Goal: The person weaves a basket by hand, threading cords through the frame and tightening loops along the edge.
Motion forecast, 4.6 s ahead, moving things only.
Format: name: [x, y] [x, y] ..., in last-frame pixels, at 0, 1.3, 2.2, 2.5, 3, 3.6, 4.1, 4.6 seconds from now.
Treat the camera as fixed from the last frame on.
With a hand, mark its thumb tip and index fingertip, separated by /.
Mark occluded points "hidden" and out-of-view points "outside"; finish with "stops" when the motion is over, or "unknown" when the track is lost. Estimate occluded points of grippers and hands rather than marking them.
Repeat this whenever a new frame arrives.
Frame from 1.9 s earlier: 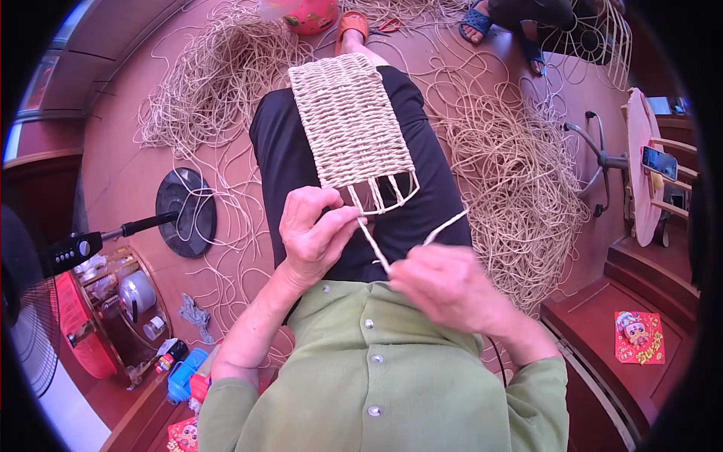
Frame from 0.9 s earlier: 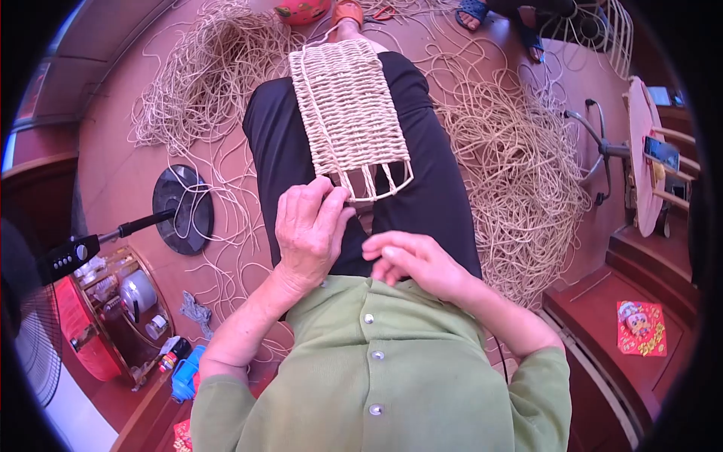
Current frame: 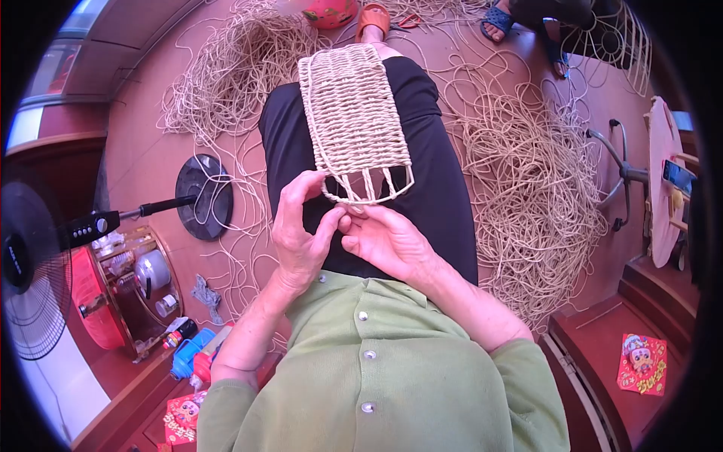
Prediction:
beige weaving cord: [313, 107] [353, 225] [390, 131] [395, 139] [385, 265] [453, 83] [403, 141] [372, 218]
left hand: [334, 205]/[319, 172] [330, 195]/[328, 185] [348, 199]/[348, 185] [343, 195]/[344, 187] [352, 206]/[351, 193] [349, 194]/[342, 188] [344, 200]/[357, 187] [345, 211]/[345, 190]
right hand: [363, 199]/[348, 201] [356, 237]/[357, 220] [374, 178]/[370, 172] [356, 183]/[341, 178] [384, 301]/[382, 302] [561, 128]/[564, 125] [366, 182]/[353, 176] [379, 225]/[371, 238]

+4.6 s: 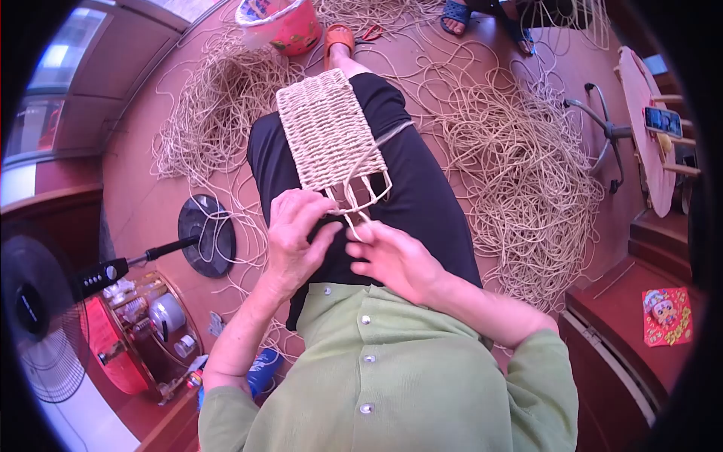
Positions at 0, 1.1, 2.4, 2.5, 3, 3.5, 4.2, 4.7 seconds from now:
beige weaving cord: [361, 226] [404, 194] [377, 150] [378, 150] [361, 144] [492, 266] [389, 167] [387, 166]
left hand: [336, 225]/[332, 205] [335, 221]/[340, 205] [346, 222]/[350, 207] [344, 225]/[352, 208] [349, 229]/[341, 212] [370, 229]/[352, 209] [348, 218]/[350, 209] [351, 227]/[351, 219]
right hand: [370, 231]/[364, 245] [350, 207]/[334, 207] [362, 235]/[344, 234] [354, 223]/[337, 222] [355, 203]/[340, 204] [563, 284]/[524, 298] [363, 222]/[345, 217] [370, 220]/[356, 220]

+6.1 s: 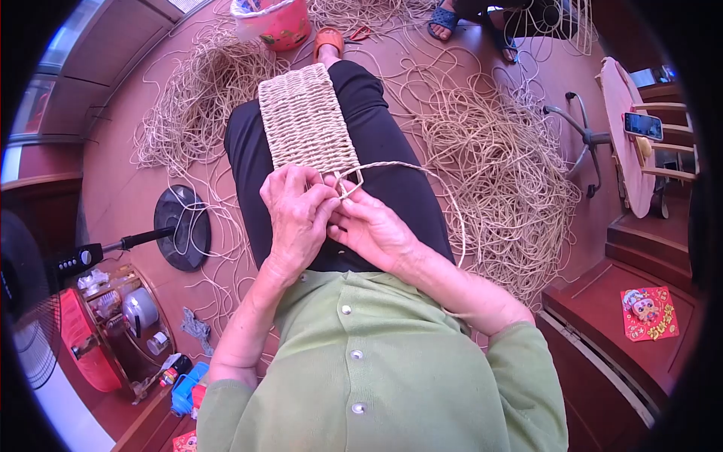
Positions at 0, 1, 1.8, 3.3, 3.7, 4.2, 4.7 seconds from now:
woven basket: [306, 129] [303, 132] [304, 131] [302, 133] [291, 134] [300, 133] [304, 130]
beige weaving cord: [435, 177] [392, 217] [375, 112] [299, 96] [349, 86] [364, 93] [381, 106]
left hand: [334, 201]/[331, 193] [325, 211]/[323, 193] [339, 203]/[331, 193] [337, 208]/[333, 194] [322, 220]/[316, 212] [332, 208]/[329, 203] [331, 208]/[330, 184]
right hand: [345, 197]/[332, 183] [423, 203]/[430, 236] [348, 214]/[329, 217] [300, 13]/[307, 4] [347, 225]/[335, 215] [336, 217]/[332, 212] [351, 208]/[339, 208]

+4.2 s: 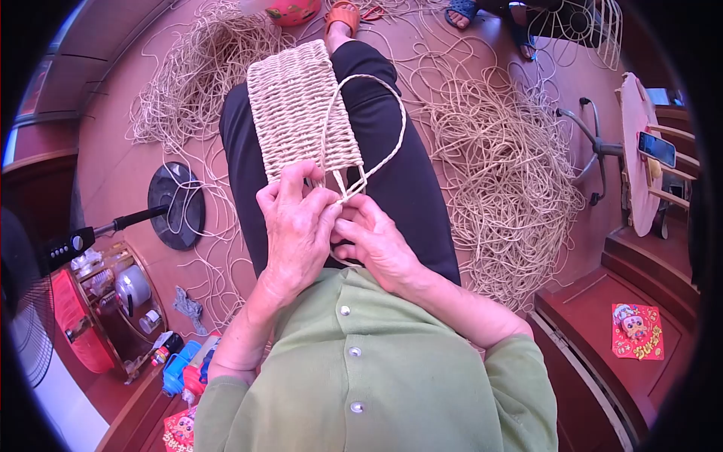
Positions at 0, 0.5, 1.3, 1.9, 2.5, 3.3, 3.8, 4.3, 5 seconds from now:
woven basket: [304, 121] [308, 118] [307, 114] [308, 115] [296, 120] [301, 118] [295, 114] [301, 96] [308, 107]
beige weaving cord: [378, 81] [397, 98] [466, 240] [435, 216] [419, 217] [376, 198] [351, 155] [386, 102] [518, 248]
left hand: [334, 207]/[332, 200] [334, 207]/[334, 181] [348, 206]/[351, 183] [334, 203]/[346, 172] [323, 198]/[328, 158] [349, 206]/[345, 194] [346, 199]/[343, 189] [345, 162]/[337, 157] [353, 181]/[343, 171]
right hand: [338, 216]/[334, 208] [355, 206]/[342, 206] [490, 263]/[484, 273] [374, 234]/[370, 195] [351, 235]/[344, 196] [386, 205]/[390, 197] [355, 162]/[360, 141] [343, 157]/[350, 139] [604, 256]/[562, 272]

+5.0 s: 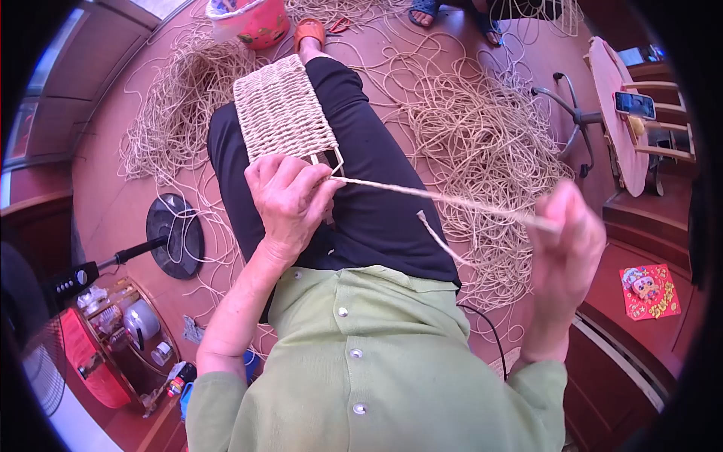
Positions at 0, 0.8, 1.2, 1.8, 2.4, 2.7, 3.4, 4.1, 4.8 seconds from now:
woven basket: [286, 118] [277, 117] [280, 115] [278, 118] [276, 125] [270, 126] [273, 124] [275, 106] [267, 122]
beige weaving cord: [497, 210] [377, 133] [389, 150] [378, 169] [204, 248] [180, 262] [275, 121] [284, 74] [191, 244]
left hand: [336, 180]/[324, 171] [330, 185]/[320, 177] [317, 189]/[319, 168] [301, 195]/[276, 165] [132, 273]/[136, 255] [81, 299]/[82, 283] [274, 198]/[291, 184] [251, 228]/[259, 197] [126, 266]/[125, 247]
right hand: [584, 198]/[548, 226] [371, 247]/[388, 207] [349, 188]/[318, 176] [344, 220]/[324, 206] [364, 197]/[364, 171] [297, 192]/[293, 183] [296, 203]/[298, 193] [262, 200]/[265, 185] [317, 184]/[307, 153]

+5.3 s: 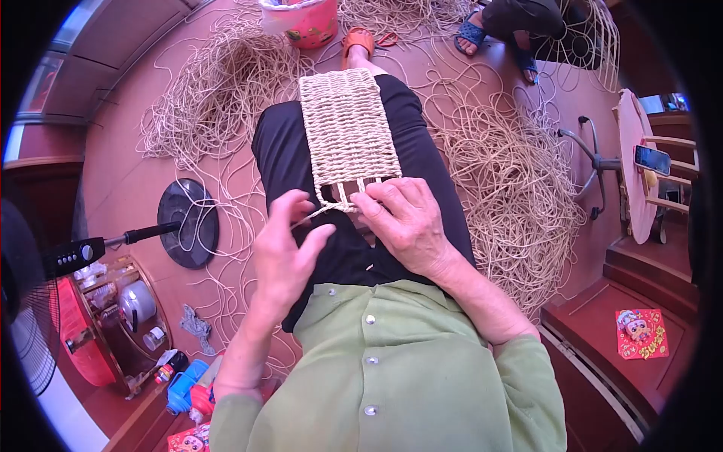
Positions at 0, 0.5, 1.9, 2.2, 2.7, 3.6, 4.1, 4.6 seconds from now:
woven basket: [349, 136] [354, 139] [349, 137] [347, 138] [347, 139] [346, 137] [342, 127] [342, 117]
beige weaving cord: [300, 221] [341, 230] [337, 261] [327, 271] [350, 276] [343, 254] [328, 251] [381, 209]
left hand: [309, 224]/[298, 197] [344, 235]/[338, 227] [330, 223]/[323, 202] [319, 216]/[323, 205] [326, 219]/[328, 206] [336, 214]/[330, 204] [329, 204]/[318, 201] [335, 206]/[308, 190]
right hand: [371, 218]/[361, 198] [376, 221]/[366, 202] [332, 242]/[326, 251] [321, 241]/[314, 252] [342, 252]/[336, 258] [357, 253]/[355, 237] [342, 206]/[347, 199] [341, 204]/[344, 197]

